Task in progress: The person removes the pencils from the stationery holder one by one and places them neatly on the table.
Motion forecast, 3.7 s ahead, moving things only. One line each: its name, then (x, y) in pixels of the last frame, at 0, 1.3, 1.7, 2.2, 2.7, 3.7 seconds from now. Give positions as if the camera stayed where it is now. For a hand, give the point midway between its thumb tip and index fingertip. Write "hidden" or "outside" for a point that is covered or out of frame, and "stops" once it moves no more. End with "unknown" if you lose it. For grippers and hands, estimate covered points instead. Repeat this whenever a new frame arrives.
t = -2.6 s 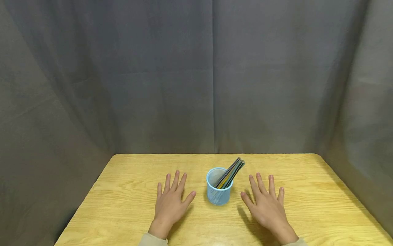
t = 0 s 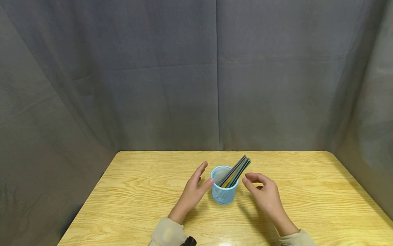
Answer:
black pencil: (235, 180) (235, 180) (235, 180) (235, 180) (236, 179) (244, 171)
left hand: (209, 168) (219, 169) stops
right hand: (242, 174) (238, 174) (237, 174) (235, 173) (238, 171) (244, 166)

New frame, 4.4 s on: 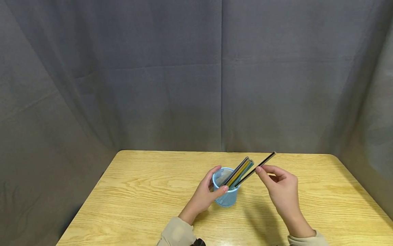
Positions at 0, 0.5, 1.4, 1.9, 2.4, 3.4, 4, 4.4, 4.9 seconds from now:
black pencil: (255, 170) (261, 170) (260, 185) (259, 188) (258, 194) (256, 199) (255, 201) stops
right hand: (255, 166) (261, 165) (258, 173) (256, 175) (255, 178) (253, 182) (252, 185) (251, 187) (251, 188)

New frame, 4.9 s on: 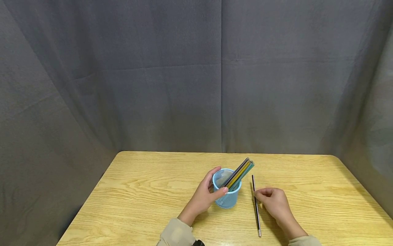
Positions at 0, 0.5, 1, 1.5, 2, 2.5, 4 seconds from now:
right hand: (252, 189) (252, 192) (252, 193) (252, 192) (252, 189) (252, 186) (249, 178)

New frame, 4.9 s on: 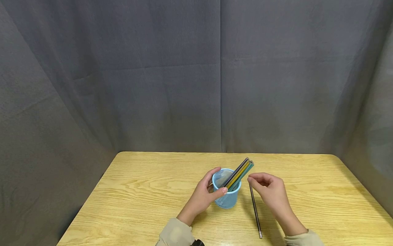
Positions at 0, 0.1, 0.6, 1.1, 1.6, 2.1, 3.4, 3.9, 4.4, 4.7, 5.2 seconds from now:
teal pencil: (238, 181) (238, 181) (238, 181) (238, 181) (238, 181) (238, 182) (239, 181) (240, 180) (243, 178) (244, 177) (246, 176)

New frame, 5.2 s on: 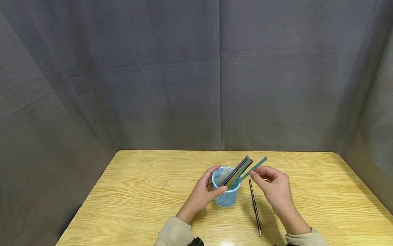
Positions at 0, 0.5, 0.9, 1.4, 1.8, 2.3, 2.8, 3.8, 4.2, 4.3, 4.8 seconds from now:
teal pencil: (247, 174) (250, 173) (253, 171) (256, 170) (258, 168) (262, 167) (265, 168) (266, 174) (265, 177) (265, 178) (265, 183)
right hand: (248, 169) (250, 168) (253, 167) (255, 166) (257, 166) (261, 165) (263, 165) (263, 167) (263, 168) stops

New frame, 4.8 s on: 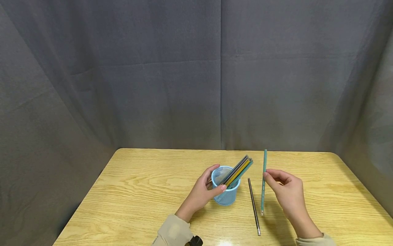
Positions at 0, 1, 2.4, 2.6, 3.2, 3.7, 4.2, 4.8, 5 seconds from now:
teal pencil: (264, 182) (262, 189) (259, 199) (259, 200) (258, 202) (258, 203) (257, 204) stops
right hand: (260, 170) (258, 174) (255, 184) (254, 185) (253, 187) (253, 188) (253, 191) stops

